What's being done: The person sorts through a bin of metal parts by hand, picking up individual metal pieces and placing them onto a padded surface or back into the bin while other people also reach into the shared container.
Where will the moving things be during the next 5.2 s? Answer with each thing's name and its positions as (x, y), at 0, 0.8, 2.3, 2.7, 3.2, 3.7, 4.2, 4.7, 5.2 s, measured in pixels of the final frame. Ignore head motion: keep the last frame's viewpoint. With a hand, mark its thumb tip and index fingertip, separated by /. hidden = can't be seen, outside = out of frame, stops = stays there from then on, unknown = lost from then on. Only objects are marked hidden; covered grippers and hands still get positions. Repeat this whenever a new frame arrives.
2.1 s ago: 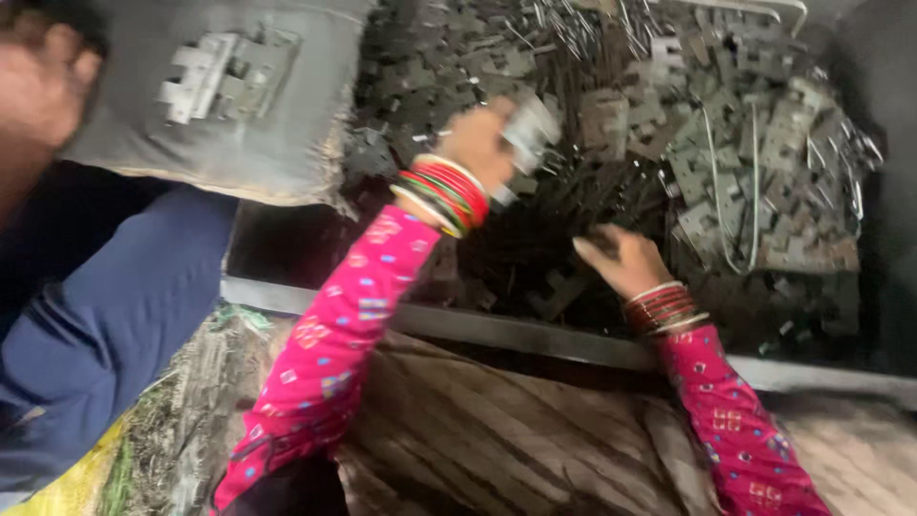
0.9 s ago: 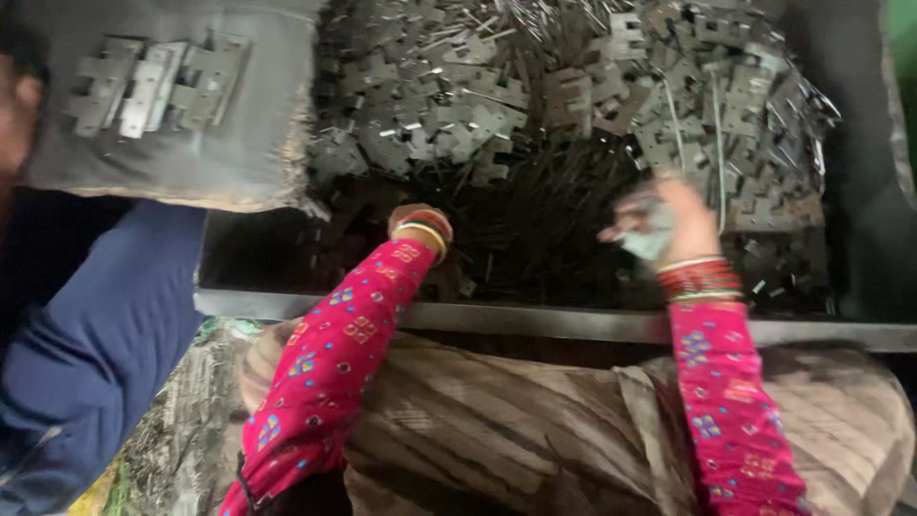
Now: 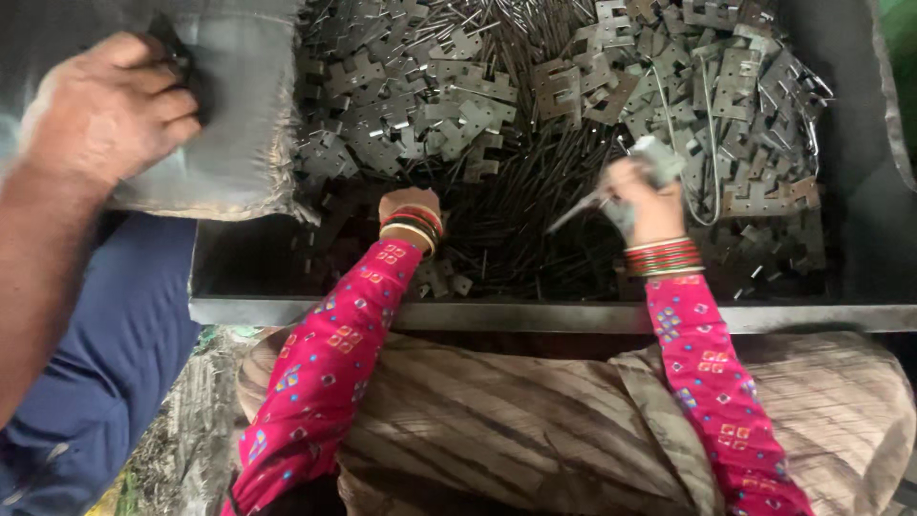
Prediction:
notched metal hinge plate: hidden (496, 167) (226, 108) (226, 108) (226, 108) hidden hidden hidden hidden
notched metal hinge plate: (640, 183) (588, 221) hidden hidden hidden hidden hidden hidden hidden
notched metal hinge plate: hidden hidden hidden hidden (478, 203) (517, 188) (258, 38) (167, 106) (167, 106)
notched metal hinge plate: hidden hidden (703, 196) (525, 254) (551, 247) (601, 209) hidden hidden hidden
left hand: (436, 221)/(426, 217) (492, 153)/(497, 150) (453, 264)/(443, 253) (439, 204)/(433, 199) (474, 168)/(469, 168) (501, 173)/(505, 174) (244, 83)/(231, 32) (429, 163)/(421, 170) (461, 256)/(455, 245)
right hand: (607, 173)/(607, 176) (576, 203)/(553, 198) (773, 160)/(699, 178) (530, 275)/(527, 244) (539, 269)/(547, 249) (588, 200)/(569, 198) (605, 239)/(631, 230) (617, 228)/(627, 223) (579, 204)/(576, 206)

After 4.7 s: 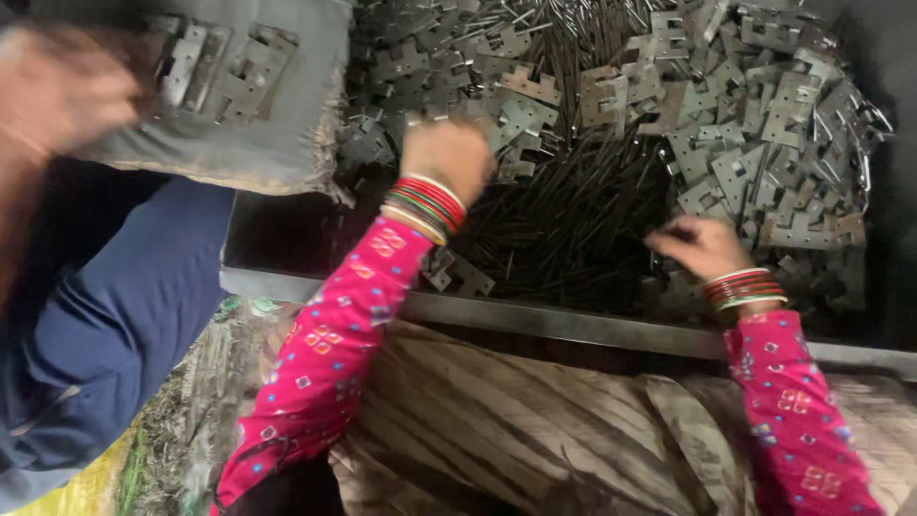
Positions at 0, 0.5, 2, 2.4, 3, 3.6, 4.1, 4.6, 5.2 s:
notched metal hinge plate: hidden (658, 205) (411, 66) (248, 36) (228, 46) (207, 55) (207, 55) (207, 55) hidden
notched metal hinge plate: hidden hidden hidden hidden (695, 209) (511, 235) (674, 213) (555, 204) hidden
notched metal hinge plate: hidden hidden hidden hidden hidden hidden (515, 157) (528, 192) (248, 50)
left hand: (473, 157)/(464, 163) (490, 254)/(484, 243) (417, 106)/(422, 72) (239, 49)/(226, 33) (459, 246)/(449, 232) (460, 218)/(448, 208) (497, 138)/(497, 131) (531, 205)/(524, 195) (309, 45)/outside
right hand: (654, 244)/(663, 240) (621, 216)/(616, 217) (625, 214)/(655, 203) (682, 218)/(708, 201) (727, 182)/(694, 179) (531, 247)/(523, 237) (715, 166)/(695, 178) (587, 191)/(545, 209) (681, 205)/(711, 206)

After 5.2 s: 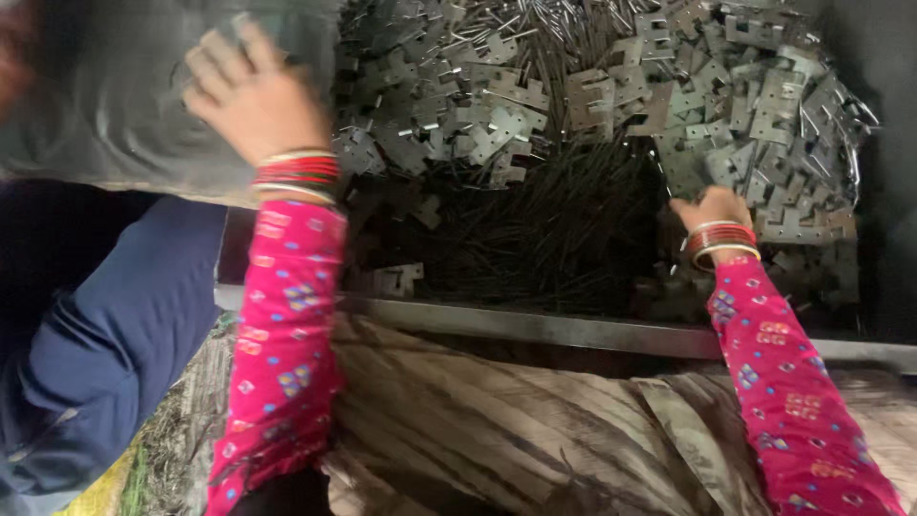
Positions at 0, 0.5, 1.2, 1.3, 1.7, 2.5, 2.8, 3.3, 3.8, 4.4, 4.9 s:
notched metal hinge plate: (236, 64) (243, 84) hidden hidden hidden hidden hidden hidden hidden hidden hidden
notched metal hinge plate: hidden (744, 197) (458, 229) (467, 231) (621, 191) hidden hidden hidden hidden hidden hidden
notched metal hinge plate: hidden hidden hidden hidden (457, 151) (230, 32) (226, 87) (226, 87) (226, 87) hidden hidden
notched metal hinge plate: hidden hidden hidden hidden hidden hidden hidden hidden (491, 192) (509, 156) (489, 117)
notched metal hinge plate: hidden hidden hidden hidden hidden hidden hidden hidden (666, 170) (508, 238) (640, 187)
left hand: (296, 59)/(238, 15) (429, 200)/(430, 196) (443, 196)/(441, 188) (439, 204)/(441, 188) (464, 126)/(468, 116) (235, 74)/(210, 20) (331, 91)/(317, 65) (435, 258)/(428, 253) (459, 188)/(469, 174) (485, 165)/(489, 148) (468, 120)/(476, 121)
right hand: (673, 204)/(703, 204) (815, 166)/(729, 170) (476, 236)/(470, 228) (483, 234)/(478, 228) (616, 171)/(605, 169) (633, 199)/(653, 190) (636, 201)/(663, 187) (630, 213)/(651, 202) (672, 158)/(660, 152) (516, 258)/(522, 242) (676, 149)/(644, 159)

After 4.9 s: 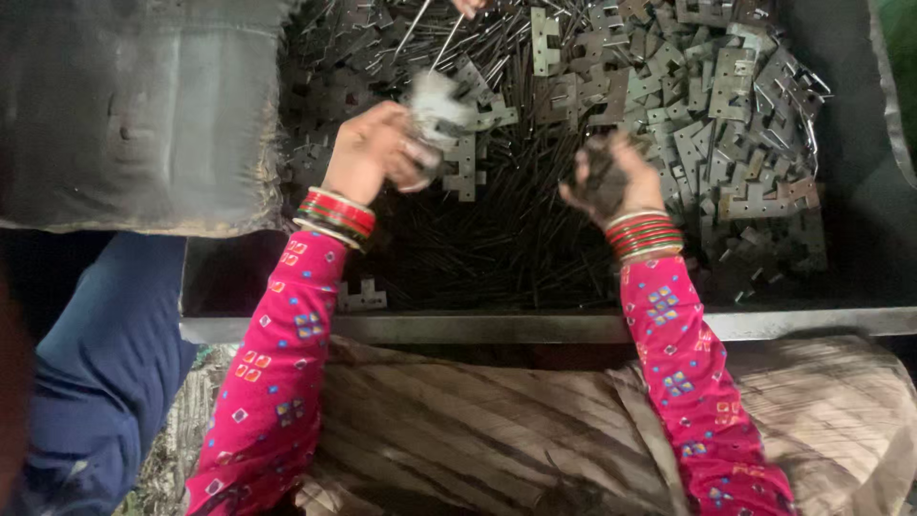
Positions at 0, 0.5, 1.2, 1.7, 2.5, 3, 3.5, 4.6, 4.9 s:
notched metal hinge plate: (436, 122) (500, 193) (143, 105) (146, 135) stops
notched metal hinge plate: (603, 175) (522, 208) hidden hidden hidden hidden hidden hidden hidden
notched metal hinge plate: hidden hidden hidden (636, 151) (431, 238) (582, 191) (563, 188) hidden hidden
notched metal hinge plate: hidden hidden hidden hidden (393, 149) (428, 130) (463, 144) (94, 123) (94, 123)
notched metal hinge plate: hidden hidden hidden hidden hidden hidden hidden (711, 140) (560, 161)
left hand: (419, 125)/(429, 126) (509, 222)/(486, 159) (135, 106)/(85, 78) (387, 216)/(371, 211) (375, 132)/(362, 110) (413, 145)/(428, 113) (448, 166)/(457, 144) (480, 186)/(470, 175) (457, 188)/(459, 162)
right hand: (634, 133)/(604, 146) (538, 169)/(503, 180) (638, 187)/(654, 164) (683, 144)/(685, 145) (446, 247)/(447, 238) (595, 144)/(578, 152) (538, 196)/(549, 180) (741, 131)/(726, 126) (544, 186)/(543, 182)

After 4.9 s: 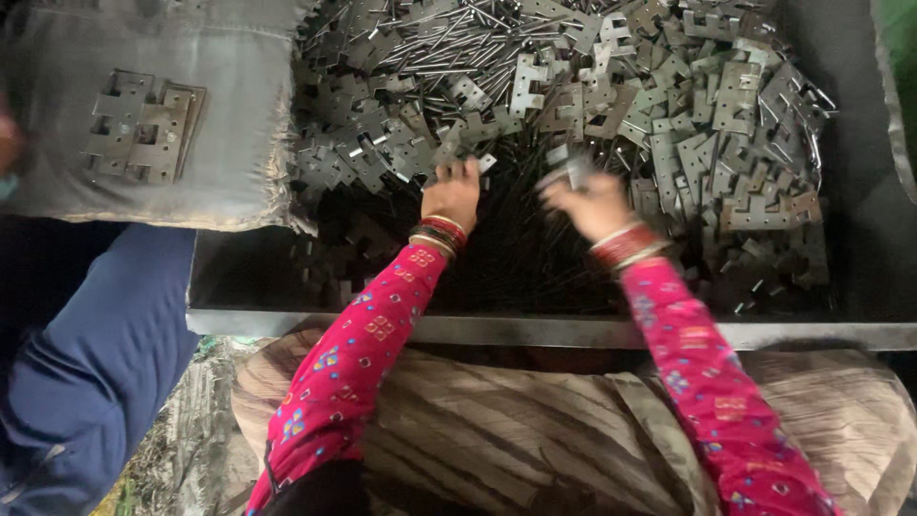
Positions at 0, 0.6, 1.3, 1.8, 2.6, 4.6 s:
notched metal hinge plate: (567, 169) (536, 200) (538, 215) hidden hidden hidden
notched metal hinge plate: (458, 151) (468, 150) (519, 205) (218, 64) (199, 108) hidden
left hand: (465, 193)/(468, 168) (464, 139)/(466, 134) (520, 227)/(515, 191) (207, 110)/(190, 85) (443, 174)/(442, 157) (434, 125)/(443, 104)
right hand: (551, 193)/(551, 189) (526, 220)/(529, 206) (560, 192)/(539, 192) (637, 230)/(660, 199) (749, 192)/(746, 190) (599, 205)/(622, 187)

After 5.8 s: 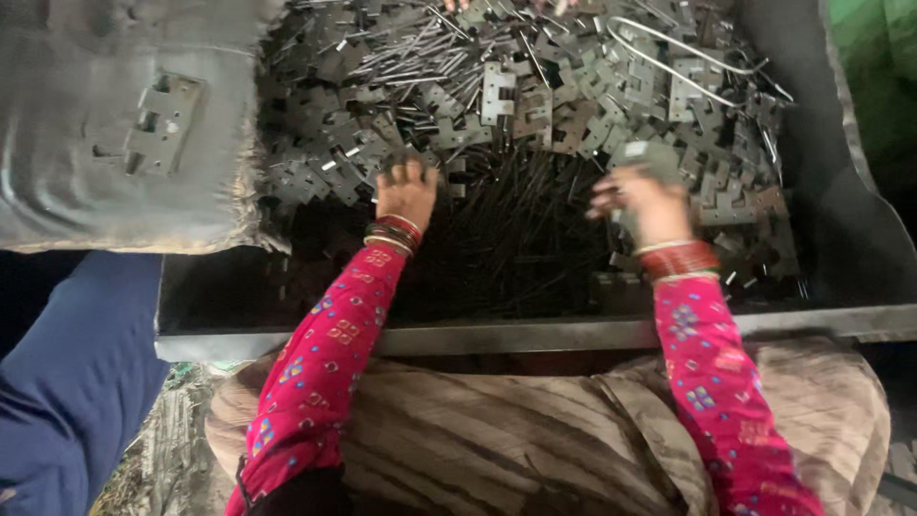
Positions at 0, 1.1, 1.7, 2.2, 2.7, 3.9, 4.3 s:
notched metal hinge plate: (642, 172) (637, 217) (544, 214) hidden hidden hidden hidden
notched metal hinge plate: hidden (479, 172) (503, 203) (29, 86) (74, 141) stops
notched metal hinge plate: hidden hidden hidden hidden hidden (460, 140) (479, 152)
notched metal hinge plate: hidden hidden hidden hidden hidden (596, 181) (583, 199)
left hand: (426, 188)/(427, 179) (461, 169)/(454, 140) (492, 204)/(488, 189) (47, 126)/outside (391, 145)/(379, 132) (440, 154)/(440, 147) (467, 159)/(467, 137)
right hand: (623, 178)/(611, 182) (624, 192)/(609, 187) (545, 218)/(550, 199) (650, 174)/(673, 165) (628, 205)/(644, 194) (583, 170)/(581, 167) (572, 175)/(553, 179)

